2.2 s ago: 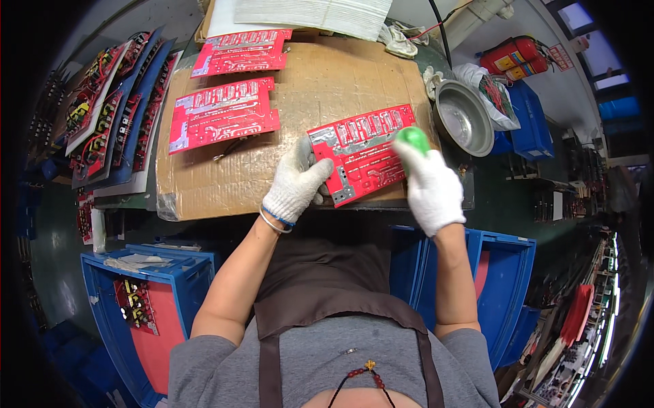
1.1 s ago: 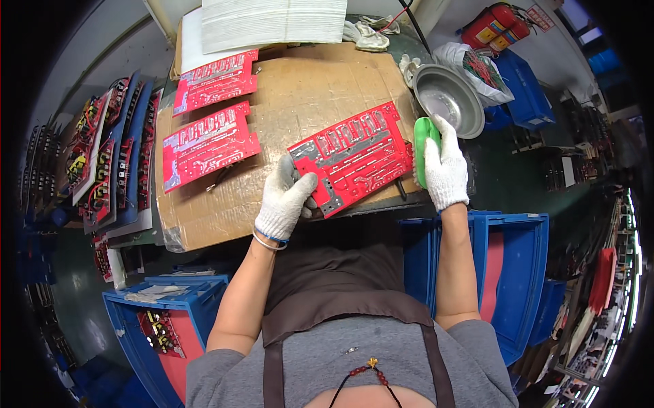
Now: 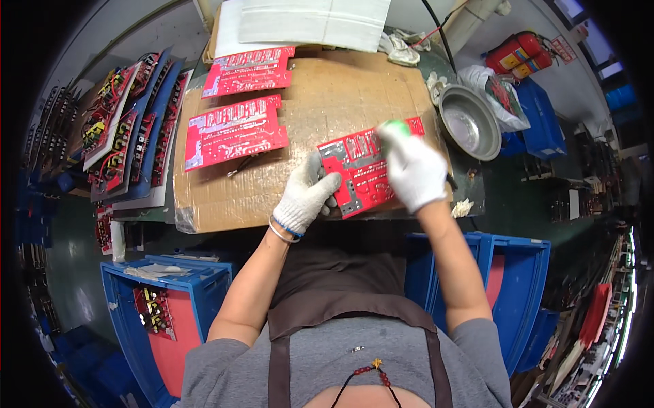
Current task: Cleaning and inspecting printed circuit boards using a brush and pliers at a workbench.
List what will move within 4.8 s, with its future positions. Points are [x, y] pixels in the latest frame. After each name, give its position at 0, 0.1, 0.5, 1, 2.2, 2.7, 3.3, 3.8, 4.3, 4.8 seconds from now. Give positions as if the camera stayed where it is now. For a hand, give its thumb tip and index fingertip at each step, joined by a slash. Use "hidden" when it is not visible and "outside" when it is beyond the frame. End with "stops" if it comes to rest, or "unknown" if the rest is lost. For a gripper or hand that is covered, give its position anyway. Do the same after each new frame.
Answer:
red printed circuit board: [372, 166] [378, 162] [378, 168] [374, 167] [361, 172] [346, 181] stops
green scrub brush: [396, 134] [343, 155] [349, 105] [417, 116] [453, 157] [399, 97] [385, 96] stops
black-handled cutting pliers: [449, 180] [449, 180] [449, 180] [449, 180] [449, 180] [449, 180] [449, 180] [423, 186] [410, 182] [414, 179]
left hand: [336, 177]/[333, 163] [335, 177]/[332, 162] [337, 177]/[333, 161] [339, 174]/[335, 163] [314, 177]/[312, 164] [293, 185]/[292, 171] stops
right hand: [381, 153]/[369, 138] [352, 168]/[338, 155] [353, 127]/[341, 112] [415, 119]/[409, 106] [446, 162]/[462, 139] [397, 103]/[392, 86] [409, 181]/[433, 151] [424, 195]/[431, 170] [405, 189]/[416, 165] [410, 187]/[420, 164]

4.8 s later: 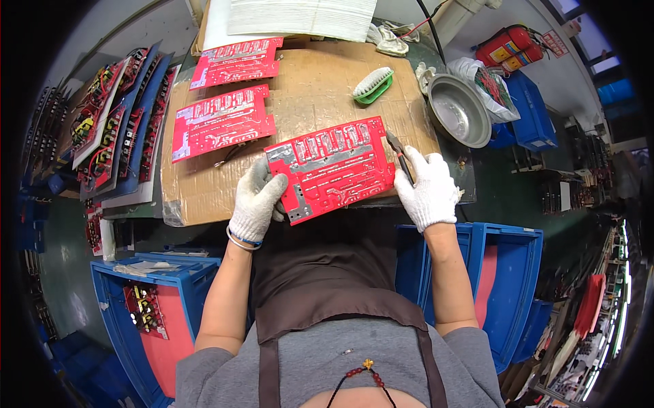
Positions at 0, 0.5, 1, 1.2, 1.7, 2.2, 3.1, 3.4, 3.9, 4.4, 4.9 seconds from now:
green scrub brush: [373, 86] [373, 86] [373, 86] [373, 86] [373, 86] [373, 86] [366, 138] [326, 149] [298, 217] [340, 203] [335, 197]
black-handled cutting pliers: [402, 159] [377, 169] [360, 170] [359, 169] [421, 152] [405, 148] stops
left hand: [281, 175]/[281, 161] [282, 176]/[280, 162] [283, 177]/[282, 163] [283, 178]/[283, 164] [285, 179]/[284, 165] [282, 178]/[280, 162] [282, 175]/[283, 162] [281, 173]/[284, 161] [277, 163]/[283, 152] [284, 170]/[291, 160] [285, 165]/[290, 157]
right hand: [398, 174]/[408, 151] [384, 193]/[386, 159] [373, 194]/[368, 159] [374, 192]/[367, 157] [420, 167]/[428, 149] [397, 121]/[386, 110] [367, 142]/[376, 122] [328, 164]/[333, 133] [299, 237]/[284, 217] [333, 222]/[313, 205] [339, 226]/[300, 217]

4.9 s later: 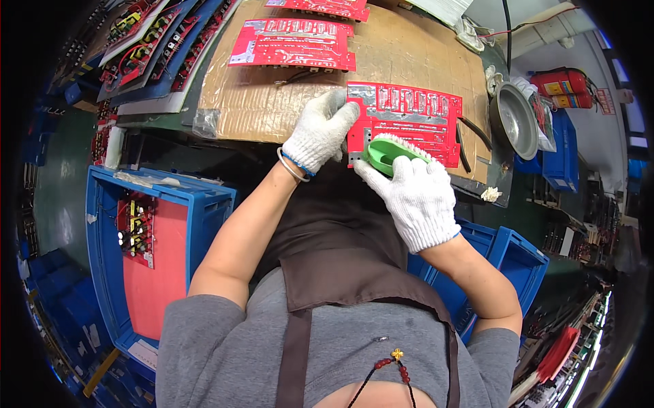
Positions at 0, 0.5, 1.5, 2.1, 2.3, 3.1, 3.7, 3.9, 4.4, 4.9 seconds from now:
red printed circuit board: [404, 124] [404, 124] [402, 128] [403, 127] [402, 130] [401, 130] [402, 130] [400, 128] [414, 128] [147, 211]
green scrub brush: [396, 155] [393, 152] [373, 160] [374, 167] [478, 166] [484, 143] [456, 145] [419, 116] [484, 127] [448, 90]
left hand: [358, 106]/[359, 102] [358, 104]/[361, 99] [349, 105]/[352, 100] [350, 108]/[350, 105] [349, 113]/[350, 107] [349, 112]/[349, 110] [363, 119]/[353, 106] [359, 118]/[351, 105] [386, 123]/[383, 100] [96, 231]/[88, 209]
right hand: [392, 185]/[356, 163] [392, 180]/[355, 161] [380, 182]/[378, 159] [385, 182]/[383, 161] [473, 165]/[478, 150] [484, 146]/[493, 131] [446, 149]/[451, 132] [430, 129]/[434, 111] [490, 118]/[494, 106] [455, 78]/[459, 60]

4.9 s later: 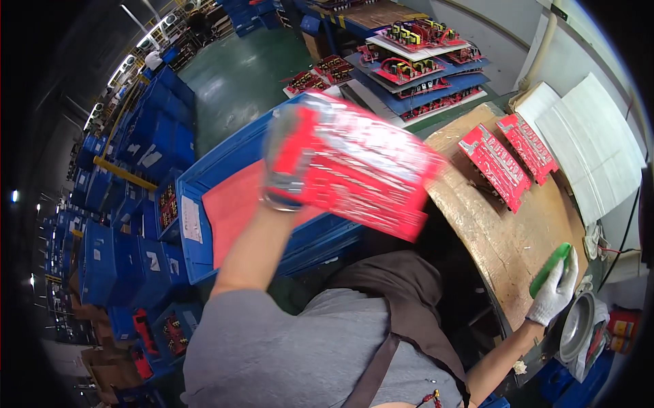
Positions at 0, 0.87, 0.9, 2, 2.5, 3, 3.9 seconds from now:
red printed circuit board: [353, 166] [305, 202] [307, 202] [307, 177] [314, 185] [318, 188] [326, 194]
green scrub brush: [550, 269] [531, 262] [532, 263] [545, 261] [544, 257] [551, 243] [564, 324]
red printed circuit board: [496, 166] [496, 166] [496, 166] [496, 166] [496, 166] [496, 166] [509, 257]
left hand: [308, 132]/[313, 116] [266, 235]/[278, 227] [272, 233]/[285, 222] [309, 186]/[301, 180] [310, 193]/[301, 182] [452, 115]/[447, 122] [496, 224]/[494, 225]
right hand: [560, 263]/[570, 252] [537, 251]/[545, 238] [538, 252]/[546, 239] [532, 252]/[539, 238] [527, 253]/[534, 240] [545, 259]/[554, 242] [568, 313]/[571, 309]

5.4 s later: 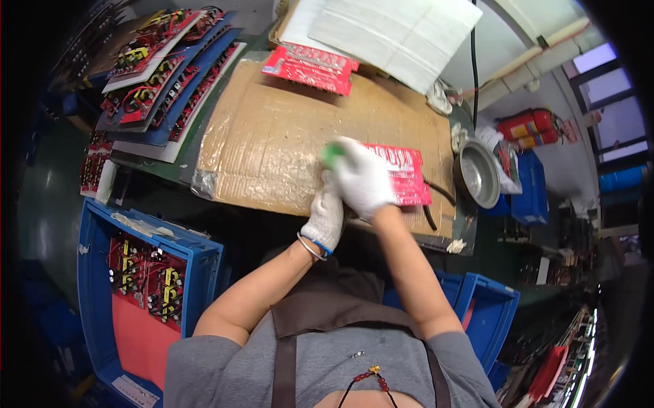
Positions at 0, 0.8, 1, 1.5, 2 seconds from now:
green scrub brush: [334, 156] [387, 169] [350, 180] [429, 184] [358, 216]
red printed circuit board: [386, 175] [375, 177] [381, 178] [375, 181] [374, 181]
left hand: [321, 172]/[349, 171] [320, 164]/[350, 168] [325, 171]/[340, 173] [340, 167]/[354, 170] [342, 177]/[342, 170]
right hand: [349, 147]/[350, 138] [376, 173]/[377, 162] [366, 181]/[366, 167] [418, 179]/[418, 171] [364, 223]/[370, 204]

